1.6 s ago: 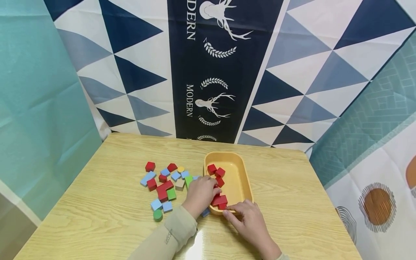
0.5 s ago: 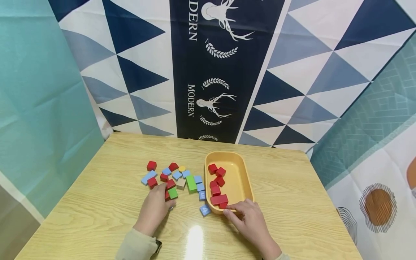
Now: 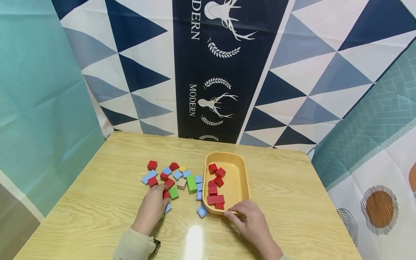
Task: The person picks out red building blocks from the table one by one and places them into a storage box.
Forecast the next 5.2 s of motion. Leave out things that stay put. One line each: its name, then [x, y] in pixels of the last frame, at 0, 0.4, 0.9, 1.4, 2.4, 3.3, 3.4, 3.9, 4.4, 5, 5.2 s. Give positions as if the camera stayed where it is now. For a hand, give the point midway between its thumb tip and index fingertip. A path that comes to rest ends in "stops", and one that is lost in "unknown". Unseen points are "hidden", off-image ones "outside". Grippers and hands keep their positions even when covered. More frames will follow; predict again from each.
red cube block: [166, 195] [202, 189] [225, 189] [232, 187] stops
long red rectangular block: [168, 185] [168, 185] [168, 185] [168, 185] [169, 185] [212, 190] [214, 193] [230, 198] stops
left hand: [175, 194] [212, 188] [233, 195] [232, 195] [176, 190] [216, 191] [220, 195] [232, 198] [238, 197] [204, 167] [170, 162]

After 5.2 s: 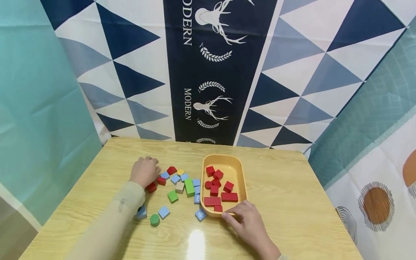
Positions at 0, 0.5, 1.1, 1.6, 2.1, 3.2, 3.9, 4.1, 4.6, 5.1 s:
small red block: [157, 166] [174, 157] [200, 164] [220, 170] stops
small red block: [172, 170] [172, 170] [172, 170] [172, 170] [172, 170] [174, 169] [180, 166] [182, 166] [214, 176] [213, 177]
left hand: [167, 166] [183, 159] [226, 169] [226, 170] [223, 166] [186, 173] [190, 174] [191, 167] [222, 178] [223, 184]

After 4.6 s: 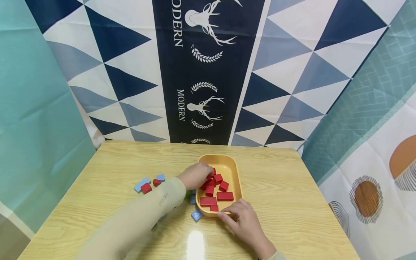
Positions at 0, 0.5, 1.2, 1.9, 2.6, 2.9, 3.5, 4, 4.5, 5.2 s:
small red block: [157, 182] [157, 182] [157, 182] [157, 181] [192, 176] [209, 185] hidden hidden [217, 193] [217, 194]
left hand: [217, 178] [218, 183] [175, 163] [166, 184] [200, 177] [218, 187] [226, 191] [226, 190] [225, 195] [216, 186]

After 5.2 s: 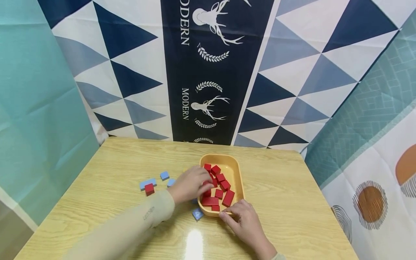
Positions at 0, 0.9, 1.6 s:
red cube block: [150, 189] [150, 188] [210, 178]
left hand: [218, 186] [161, 190] [219, 180]

